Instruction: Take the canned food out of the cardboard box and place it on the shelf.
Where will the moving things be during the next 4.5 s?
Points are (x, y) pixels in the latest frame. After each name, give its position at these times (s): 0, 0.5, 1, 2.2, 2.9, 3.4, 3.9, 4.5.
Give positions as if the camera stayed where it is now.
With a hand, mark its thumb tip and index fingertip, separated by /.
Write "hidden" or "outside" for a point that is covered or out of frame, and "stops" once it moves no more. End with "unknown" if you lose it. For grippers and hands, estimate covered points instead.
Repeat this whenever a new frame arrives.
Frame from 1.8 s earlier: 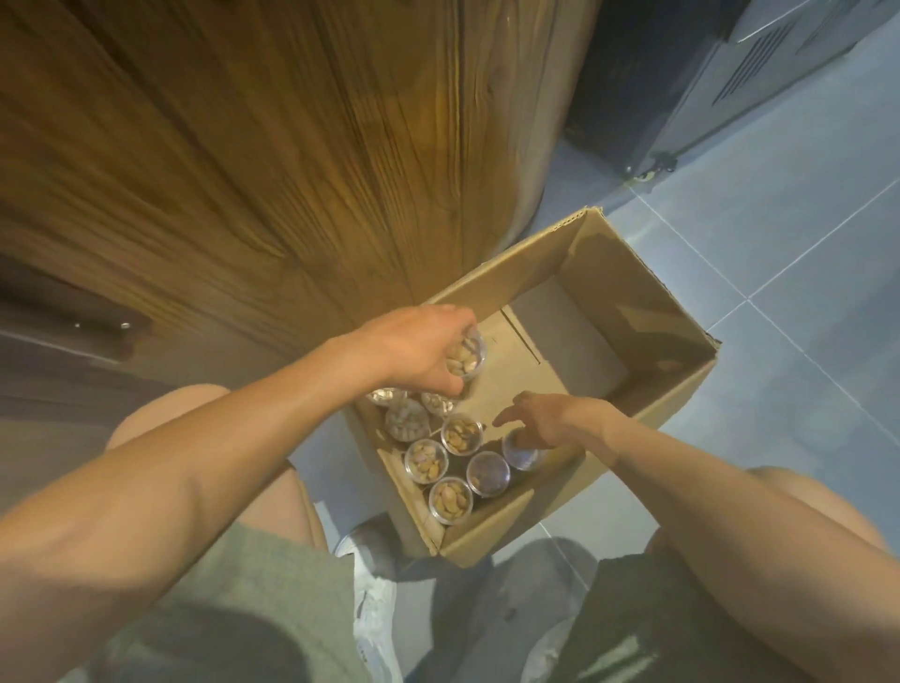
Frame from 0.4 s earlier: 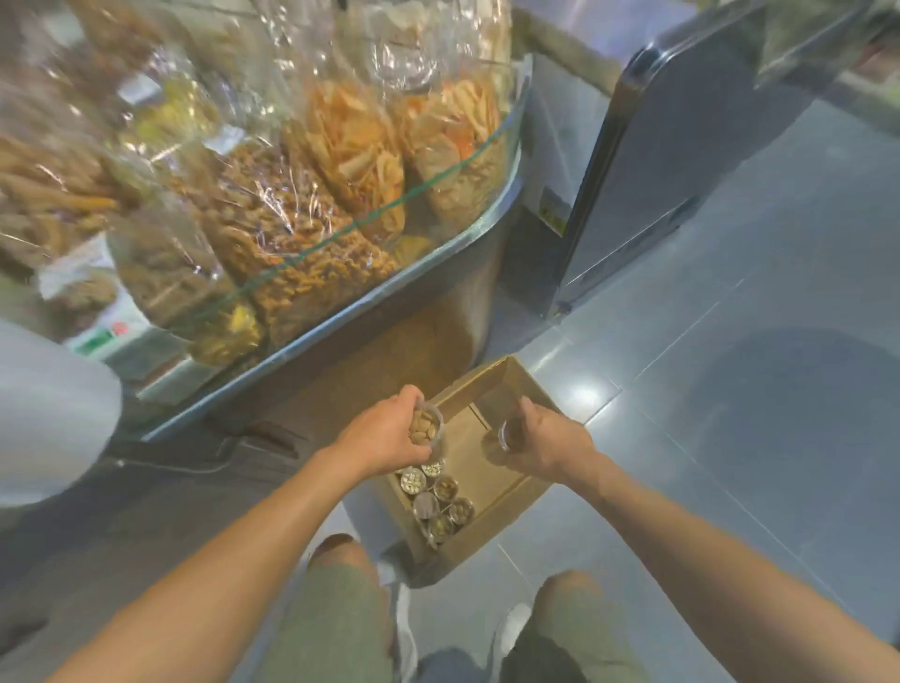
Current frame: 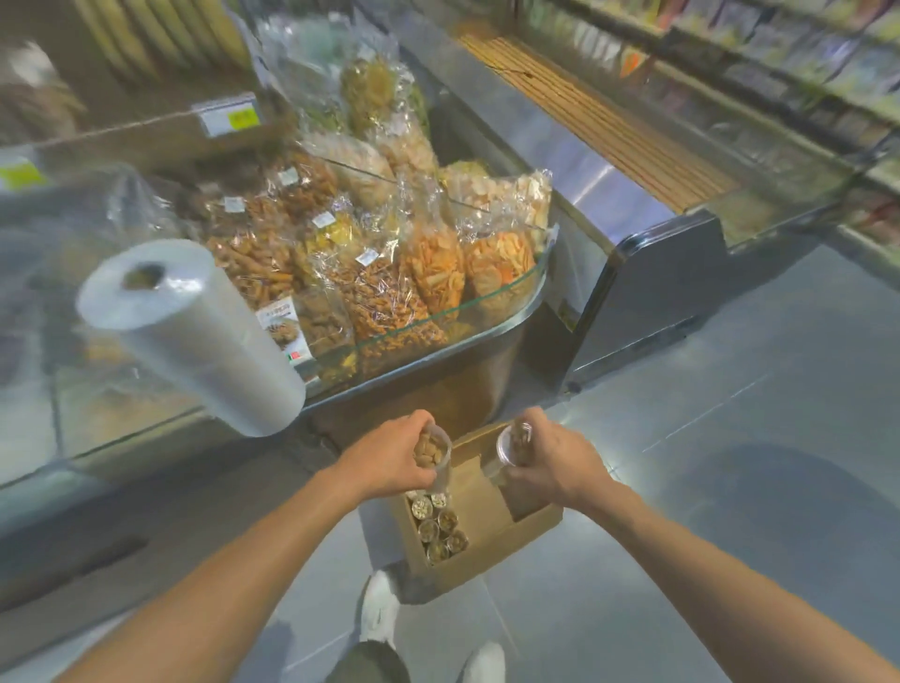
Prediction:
clear jar of brown nuts: (432, 452) (269, 527) outside outside outside outside (53, 61) (65, 83)
clear jar of brown nuts: (516, 446) (361, 512) outside (10, 41) (67, 58) (72, 52) (66, 49) (60, 45)
left hand: (437, 476)/(436, 437) (258, 561)/(261, 514) outside outside outside outside (46, 41)/(42, 19) (58, 65)/(44, 48)
right hand: (499, 465)/(519, 432) (346, 531)/(364, 471) outside/(9, 470) outside/(1, 3) (44, 48)/(76, 27) (67, 66)/(90, 28) (120, 59)/(137, 29) (122, 80)/(138, 52)

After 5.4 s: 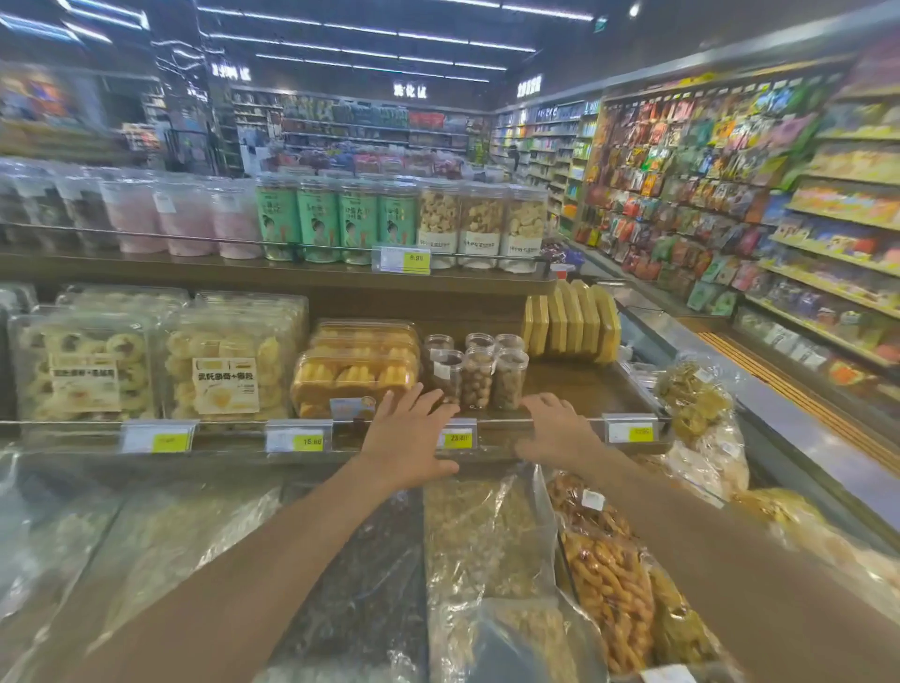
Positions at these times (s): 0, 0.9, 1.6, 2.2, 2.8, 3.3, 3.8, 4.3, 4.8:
left hand: (461, 461)/(457, 399) outside outside outside outside outside outside outside outside
right hand: (516, 451)/(521, 405) outside unknown

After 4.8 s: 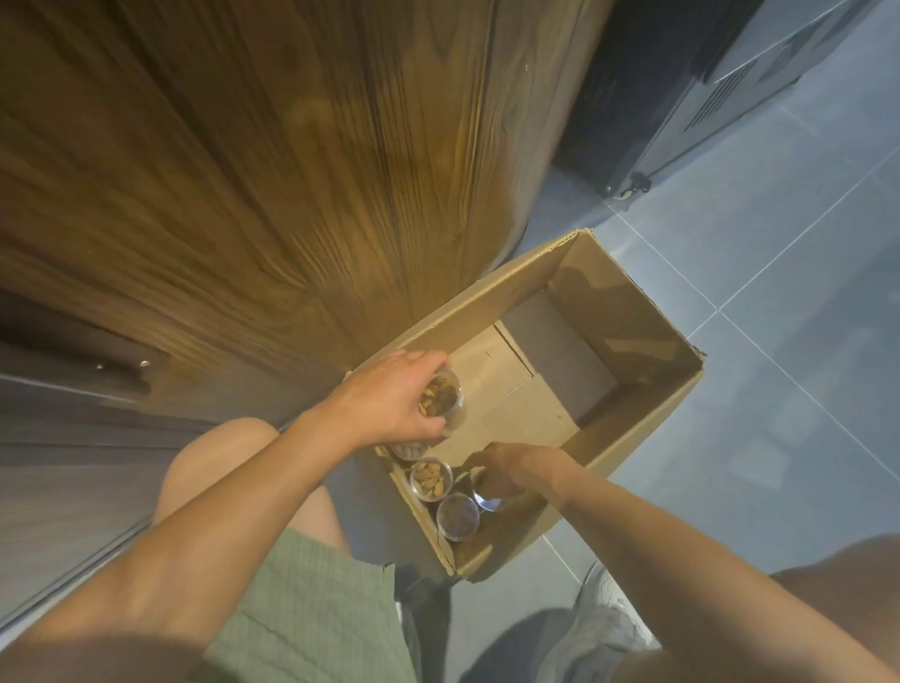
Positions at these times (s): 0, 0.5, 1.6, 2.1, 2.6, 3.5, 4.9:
clear jar of brown nuts: (487, 489) (504, 444) hidden hidden hidden hidden hidden
right hand: (480, 488)/(466, 471) (506, 465)/(495, 423) unknown

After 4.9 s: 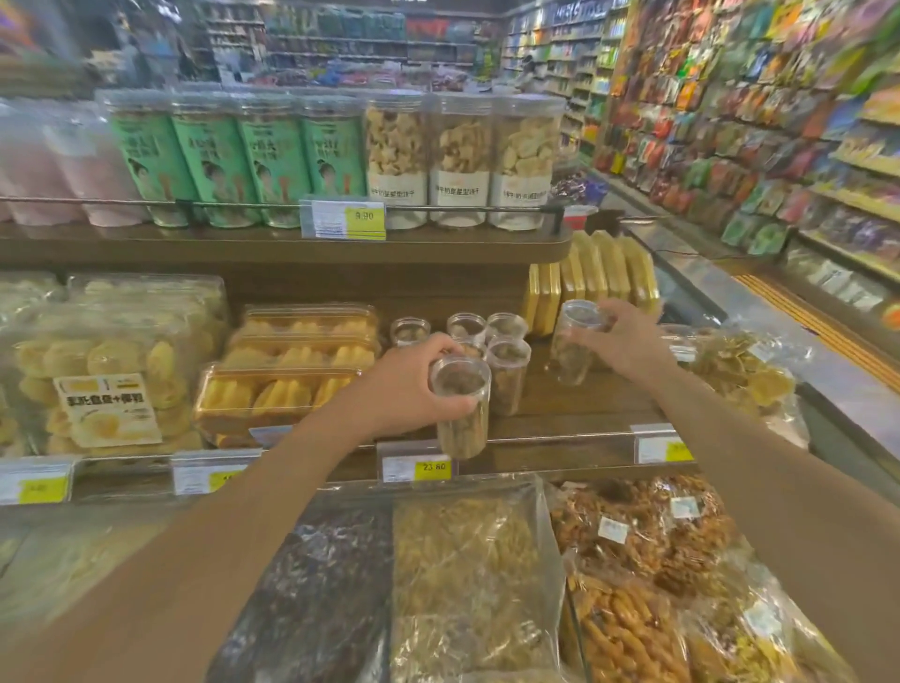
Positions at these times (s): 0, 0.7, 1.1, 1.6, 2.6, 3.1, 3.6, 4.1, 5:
clear jar of brown nuts: (461, 406) (480, 380) (552, 341) (553, 364) (544, 374) stops
clear jar of brown nuts: (575, 341) (543, 346) hidden hidden (546, 326) (546, 326) (546, 326) (546, 326) hidden
left hand: (478, 401)/(466, 357) (501, 372)/(493, 329) (573, 328)/(563, 293) (573, 354)/(562, 324) (543, 359)/(535, 329) (470, 433)/(467, 386) outside/(358, 591) outside unknown
right hand: (565, 330)/(592, 310) (542, 345)/(563, 311) (587, 362)/(614, 328) (601, 381)/(622, 349) (583, 390)/(602, 356) (588, 446)/(596, 399) (484, 671)/(523, 599) outside unknown

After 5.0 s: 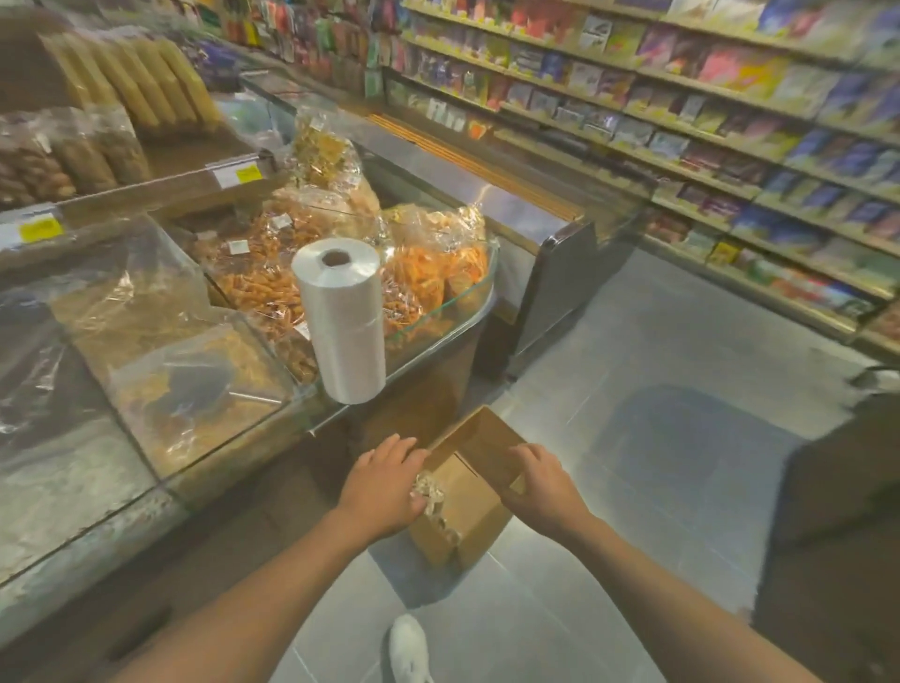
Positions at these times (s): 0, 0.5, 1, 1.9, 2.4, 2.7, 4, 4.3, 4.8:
clear jar of pale nuts: hidden hidden (450, 461) (441, 490) (472, 478) (475, 477) (527, 355) (518, 350) (436, 433)
clear jar of pale nuts: hidden hidden hidden (430, 480) (417, 487) (409, 492) (478, 394) (467, 401) (369, 490)
left hand: (429, 498)/(426, 448) (448, 443)/(445, 415) (447, 464)/(442, 444) (429, 473)/(434, 464) (424, 484)/(430, 474) (425, 486)/(430, 473) (482, 401)/(467, 382) (475, 410)/(453, 387) (379, 501)/(353, 466)
right hand: (499, 488)/(504, 453) (506, 436)/(509, 414) (474, 461)/(473, 445) (440, 500)/(446, 486) (470, 488)/(481, 478) (470, 488)/(483, 478) (522, 368)/(522, 355) (512, 365)/(509, 351) (430, 453)/(424, 424)

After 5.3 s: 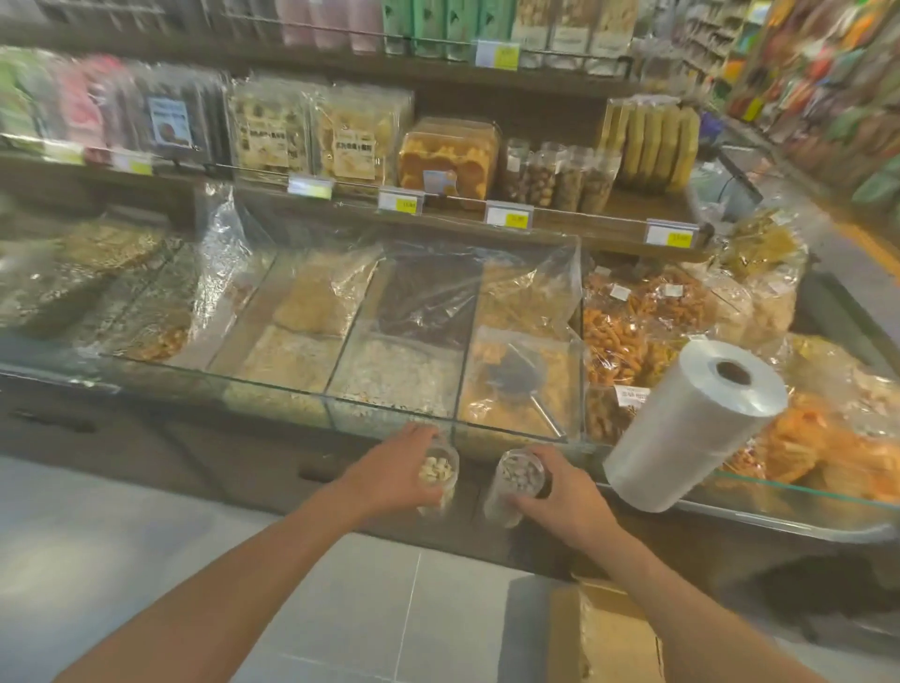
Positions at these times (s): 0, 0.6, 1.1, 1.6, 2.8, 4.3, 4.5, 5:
clear jar of pale nuts: (513, 486) (515, 253) (569, 182) (573, 156) (536, 177) stops
clear jar of pale nuts: (436, 477) (448, 272) (499, 169) (519, 156) (508, 177) stops
left hand: (449, 486)/(443, 435) (457, 265)/(451, 228) (508, 160)/(508, 134) (529, 146)/(527, 128) (517, 171)/(506, 163) (454, 315)/(452, 260) (435, 351)/(439, 294) (444, 468)/(467, 407)
right hand: (505, 503)/(522, 458) (506, 238)/(520, 218) (563, 164)/(581, 149) (568, 141)/(590, 123) (525, 171)/(547, 154) (491, 311)/(523, 274) (475, 353)/(505, 319) (500, 504)/(547, 467)

